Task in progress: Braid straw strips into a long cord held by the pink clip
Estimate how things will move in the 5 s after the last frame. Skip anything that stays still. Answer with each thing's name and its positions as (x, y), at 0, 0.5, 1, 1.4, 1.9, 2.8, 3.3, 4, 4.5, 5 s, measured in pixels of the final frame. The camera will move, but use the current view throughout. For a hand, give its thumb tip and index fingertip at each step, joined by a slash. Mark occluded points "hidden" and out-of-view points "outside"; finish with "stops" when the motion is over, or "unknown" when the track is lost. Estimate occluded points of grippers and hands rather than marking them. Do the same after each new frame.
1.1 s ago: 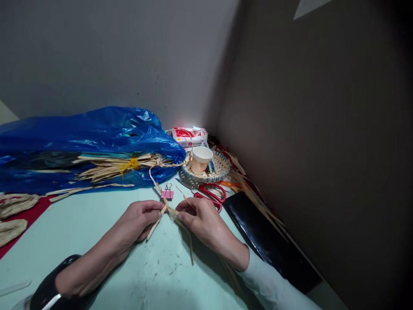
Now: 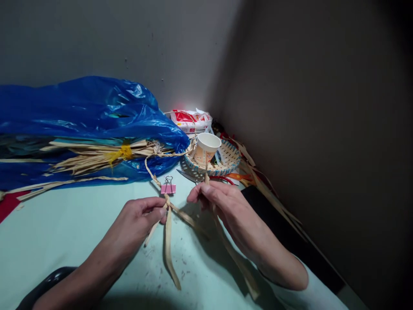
long straw strip: (226, 241) (157, 252) (157, 251) (160, 252) (147, 246) (150, 238) (150, 240) (147, 246) (143, 250) (143, 251)
left hand: (171, 211)/(170, 216) (173, 212)/(174, 210) (175, 203)/(168, 217) (176, 212)/(167, 212) (177, 207)/(164, 214) (175, 208)/(170, 212) (174, 209)/(167, 215) (176, 204)/(162, 220) (173, 203)/(167, 215) (174, 201)/(162, 213)
right hand: (204, 184)/(191, 204) (166, 216)/(165, 217) (168, 213)/(171, 215) (177, 205)/(173, 214) (175, 207)/(174, 215) (173, 205)/(169, 201) unknown

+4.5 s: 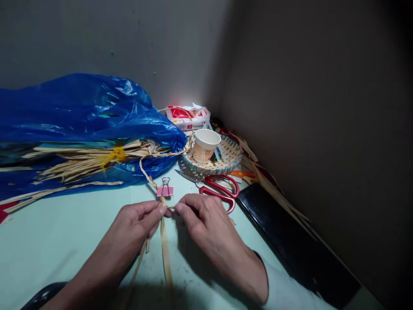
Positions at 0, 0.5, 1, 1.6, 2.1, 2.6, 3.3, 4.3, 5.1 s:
long straw strip: (140, 261) (140, 262) (140, 266) (143, 263) (136, 262) outside (129, 281) (184, 275) (206, 284)
left hand: (171, 207)/(166, 219) (172, 205)/(160, 218) (173, 214)/(166, 220) (171, 213)/(160, 232) (164, 218)/(155, 239) (164, 216)/(155, 239) (162, 219)/(149, 241) (156, 222)/(158, 225) (169, 212)/(160, 226)
right hand: (177, 207)/(175, 224) (171, 224)/(163, 232) (173, 208)/(177, 209) (171, 205)/(172, 218) (161, 214)/(164, 223) (161, 212)/(166, 221) (164, 214)/(163, 224) (158, 215)/(159, 227) (173, 216)/(166, 232)

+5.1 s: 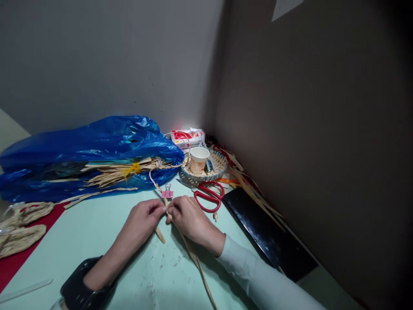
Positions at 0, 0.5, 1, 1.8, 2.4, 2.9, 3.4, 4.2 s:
long straw strip: (196, 260) (202, 268) (204, 264) (206, 258) (207, 263) (205, 259) (209, 259) hidden
left hand: (170, 207)/(163, 218) (170, 207)/(164, 216) (167, 208)/(160, 217) (169, 211)/(167, 216) (167, 220)/(169, 230) (169, 211)/(169, 220) (176, 209)/(171, 215) (173, 212)/(166, 221)
right hand: (173, 211)/(168, 221) (173, 210)/(173, 216) (174, 213)/(172, 217) (164, 208)/(164, 221) (169, 210)/(169, 222) (169, 211)/(172, 217) (172, 213)/(170, 215) (167, 230)/(165, 226)

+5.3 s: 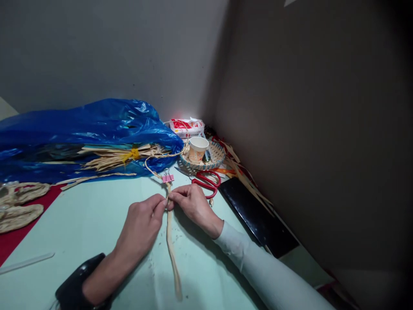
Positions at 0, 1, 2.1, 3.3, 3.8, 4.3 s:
long straw strip: (170, 245) (146, 242) (156, 245) (148, 260) (163, 249) (178, 239)
left hand: (166, 202)/(167, 214) (179, 193)/(173, 200) (175, 195)/(172, 202) (174, 200)/(170, 199) (175, 218)/(181, 229) (174, 203)/(167, 217)
right hand: (170, 195)/(169, 208) (176, 198)/(173, 210) (187, 197)/(187, 209) (171, 201)/(173, 210) (172, 201)/(171, 214) (173, 199)/(173, 209)

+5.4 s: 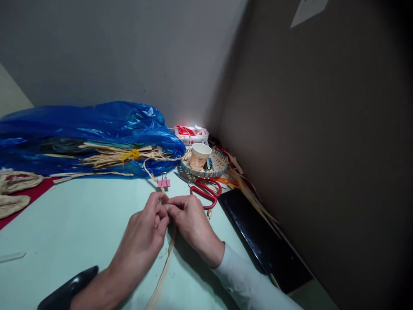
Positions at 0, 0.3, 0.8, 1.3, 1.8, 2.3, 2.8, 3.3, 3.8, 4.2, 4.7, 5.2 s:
long straw strip: (168, 258) (171, 257) (175, 261) (172, 257) (166, 259) (166, 278) (192, 252) (194, 259) (199, 266) (205, 274) (192, 258) (190, 265)
left hand: (169, 214)/(167, 202) (168, 201)/(164, 201) (169, 210)/(166, 217) (170, 204)/(161, 214) (170, 207)/(161, 214) (166, 206)/(161, 214) (167, 207)/(162, 211) (169, 209)/(163, 214) (162, 214)/(159, 218) (163, 213)/(158, 229) (166, 223)/(168, 232) (166, 215)/(163, 214)
right hand: (167, 209)/(159, 218) (167, 204)/(164, 217) (171, 210)/(166, 225) (170, 212)/(167, 225) (173, 207)/(174, 220) (158, 232)/(159, 236) (166, 211)/(162, 217) (163, 211)/(167, 227) (163, 211)/(159, 217) (167, 213)/(167, 229) (163, 212)/(163, 221) (165, 209)/(163, 224)

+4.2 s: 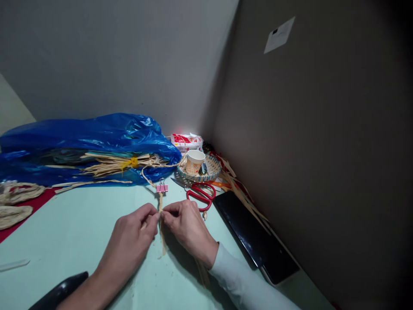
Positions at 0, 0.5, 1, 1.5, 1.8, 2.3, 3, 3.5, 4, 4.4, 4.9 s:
long straw strip: (201, 270) (189, 257) (187, 263) (191, 276) (195, 280) (170, 255) (172, 248) (174, 242) (174, 249) (184, 282) (180, 286)
thin straw strip: hidden hidden hidden hidden hidden hidden (192, 215) (195, 197) (192, 208) stops
flat straw strip: hidden hidden hidden hidden hidden hidden (198, 223) (200, 195) (225, 176) (175, 226) (176, 223)
left hand: (161, 216)/(156, 230) (164, 225)/(166, 234) (164, 217)/(162, 217) (169, 208)/(161, 218) (169, 209)/(157, 222) (165, 208)/(158, 224) (167, 207)/(160, 220) (167, 210)/(161, 221) (166, 208)/(161, 219) (164, 210)/(163, 220) (165, 211)/(163, 217)
right hand: (165, 216)/(166, 231) (161, 214)/(161, 223) (163, 212)/(161, 226) (166, 214)/(164, 229) (166, 216)/(167, 227) unknown

